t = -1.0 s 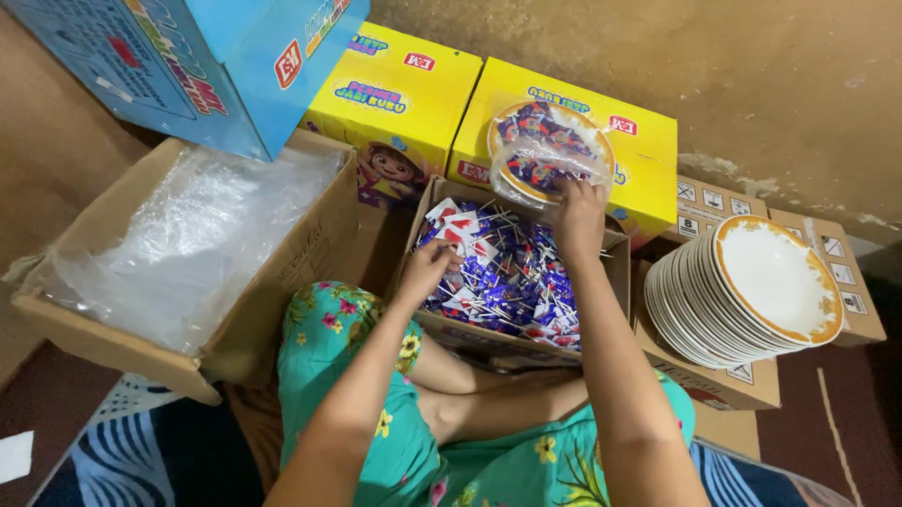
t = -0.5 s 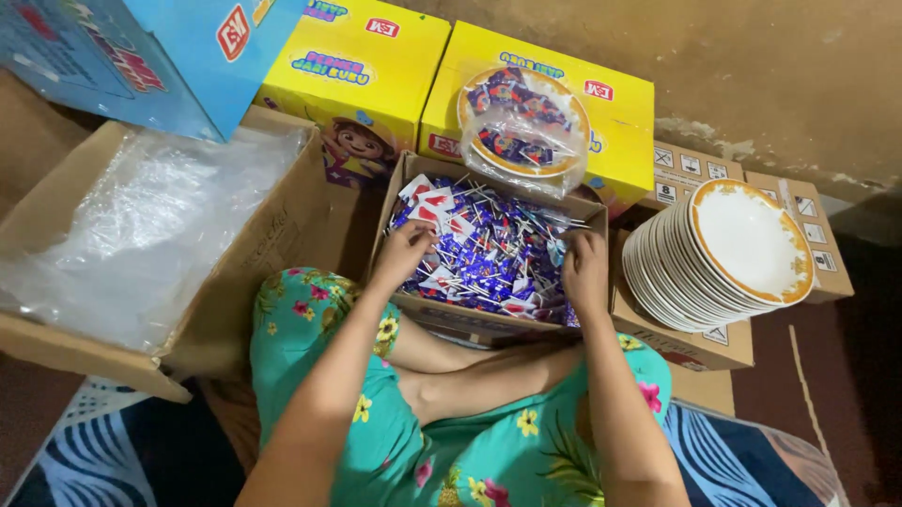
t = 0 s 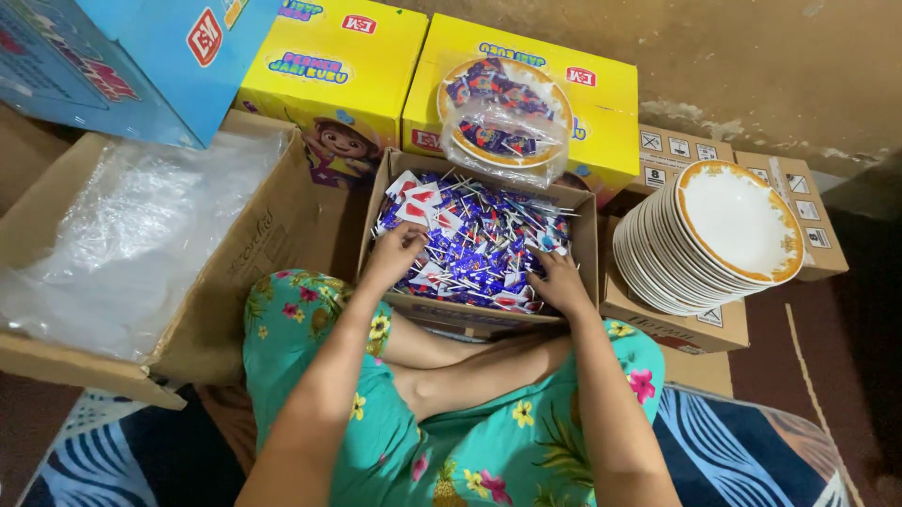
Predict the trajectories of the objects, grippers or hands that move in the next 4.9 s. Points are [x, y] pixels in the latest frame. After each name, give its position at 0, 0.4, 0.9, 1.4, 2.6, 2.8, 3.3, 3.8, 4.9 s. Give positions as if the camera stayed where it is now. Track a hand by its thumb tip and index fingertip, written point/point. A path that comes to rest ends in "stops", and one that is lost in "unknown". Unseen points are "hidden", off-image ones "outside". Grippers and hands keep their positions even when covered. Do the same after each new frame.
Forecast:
purple-wrapped lollipop: hidden hidden hidden hidden [563, 233] [540, 195] [510, 145] hidden hidden
purple-wrapped lollipop: hidden hidden hidden hidden [433, 229] [438, 230] [435, 229] [428, 230] [460, 161]
left hand: [426, 243]/[431, 233] [427, 246]/[432, 238] [500, 272]/[520, 249] [496, 270]/[501, 270] [437, 237]/[431, 217] [441, 239]/[437, 218] [440, 240]/[436, 215] [432, 240]/[422, 213] [484, 157]/[466, 158]
right hand: [526, 275]/[529, 250] [551, 253]/[556, 245] [573, 261]/[588, 238] [542, 275]/[556, 254] [577, 234]/[583, 229] [549, 199]/[553, 196] [498, 167]/[510, 146] [480, 163]/[482, 139] [520, 263]/[527, 250]

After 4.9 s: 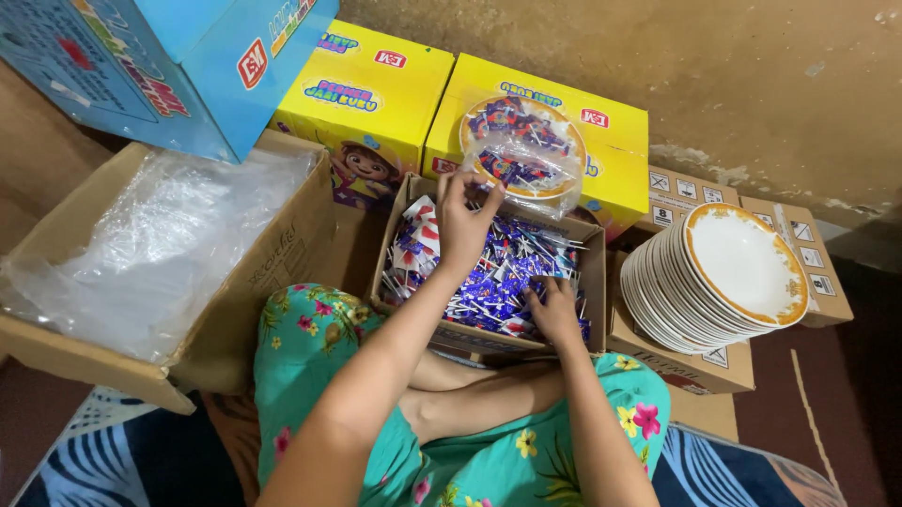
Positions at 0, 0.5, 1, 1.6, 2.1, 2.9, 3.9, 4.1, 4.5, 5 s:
purple-wrapped lollipop: [479, 189] [490, 171] hidden hidden hidden hidden hidden hidden hidden hidden
blue lollipop in white and purple wrapper: hidden hidden hidden [554, 286] [554, 286] [554, 274] [546, 180] hidden hidden hidden
blue lollipop in white and purple wrapper: hidden hidden hidden hidden hidden [465, 254] [457, 260] [457, 246] [492, 206] [492, 171]
left hand: [503, 186]/[485, 187] [519, 218]/[487, 171] [513, 218]/[511, 183] [456, 267]/[461, 257] [471, 274]/[482, 262] [459, 260]/[458, 246] [443, 263]/[440, 251] [450, 256]/[446, 247] [484, 212]/[483, 207] [512, 210]/[507, 177]
right hand: [529, 290]/[535, 278] [529, 289]/[538, 278] [530, 290]/[537, 279] [537, 294]/[552, 277] [530, 300]/[529, 285] [561, 276]/[566, 269] [525, 215]/[537, 184] [539, 253]/[546, 237] [557, 289]/[559, 275] [558, 293]/[557, 279]

